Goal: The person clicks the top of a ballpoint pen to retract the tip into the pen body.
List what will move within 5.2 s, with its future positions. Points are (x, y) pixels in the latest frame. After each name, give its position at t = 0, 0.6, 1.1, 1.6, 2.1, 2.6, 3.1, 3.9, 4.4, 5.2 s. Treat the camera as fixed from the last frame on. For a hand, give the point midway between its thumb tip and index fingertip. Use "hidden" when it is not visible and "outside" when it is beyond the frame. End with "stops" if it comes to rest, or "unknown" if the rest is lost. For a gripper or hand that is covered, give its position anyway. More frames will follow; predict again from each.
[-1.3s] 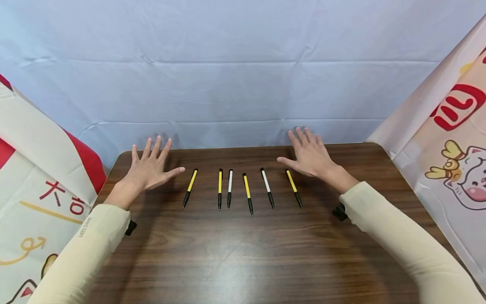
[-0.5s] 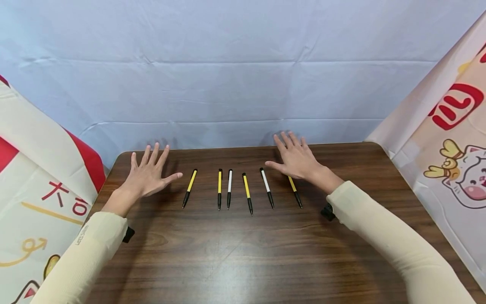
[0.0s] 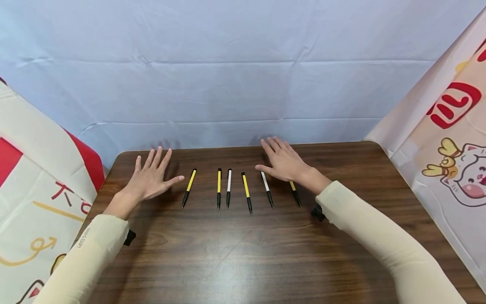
left hand: (183, 162) (185, 167) (187, 168) (188, 169) (190, 170) (191, 173) (191, 175) (192, 179) (192, 181) (196, 187)
right hand: (265, 153) (257, 156) (249, 158) (241, 158) (235, 158) (229, 159) (223, 159) (212, 163) (206, 165) (203, 170)

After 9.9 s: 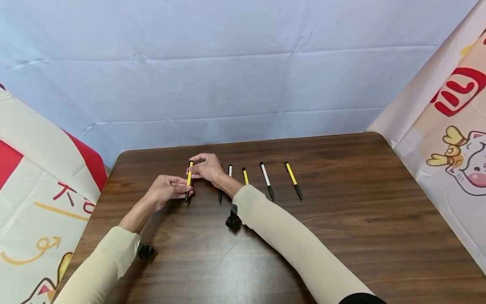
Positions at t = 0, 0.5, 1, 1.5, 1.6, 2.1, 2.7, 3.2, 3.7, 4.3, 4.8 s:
left hand: (196, 185) (196, 184) (196, 185) (196, 186) (196, 186) (194, 187) (194, 189) (195, 189) (194, 188) (196, 178) (207, 178)
right hand: (195, 164) (196, 162) (196, 163) (195, 164) (195, 164) (194, 166) (195, 168) (195, 169) (196, 169) (199, 164) (208, 163)

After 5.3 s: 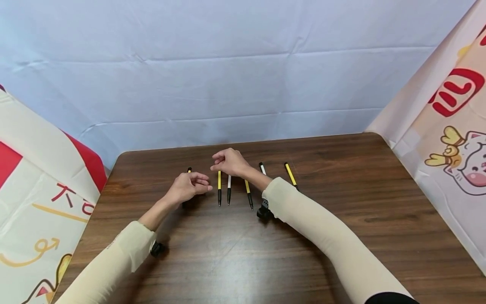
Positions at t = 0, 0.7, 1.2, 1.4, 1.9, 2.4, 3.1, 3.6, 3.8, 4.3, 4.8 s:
left hand: (216, 184) (222, 186) (225, 186) (225, 186) (225, 187) (225, 188) (224, 188) (223, 186) stops
right hand: (217, 163) (223, 166) (223, 168) (224, 169) (223, 172) (222, 171) (222, 168) (221, 166) (221, 165) stops

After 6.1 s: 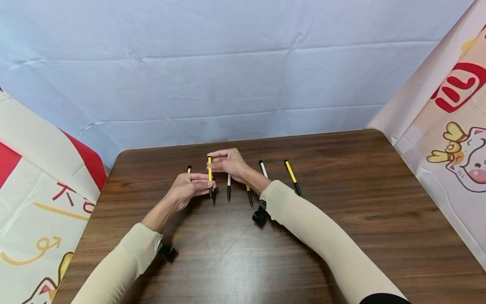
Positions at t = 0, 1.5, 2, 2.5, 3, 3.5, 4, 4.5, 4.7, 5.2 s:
yellow and black ballpoint pen: (210, 177) (204, 179) (204, 183) (201, 183) (201, 183) (201, 183) (202, 184) (203, 177) stops

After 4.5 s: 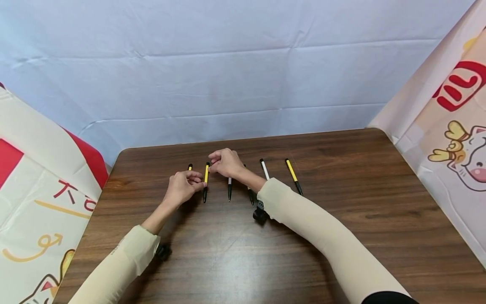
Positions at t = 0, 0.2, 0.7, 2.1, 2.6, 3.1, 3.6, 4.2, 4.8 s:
left hand: (210, 181) (210, 179) (214, 178) (231, 181) (234, 183) (235, 184) (237, 186) stops
right hand: (214, 163) (216, 163) (222, 162) (238, 158) (236, 160) (236, 162) (234, 163) stops

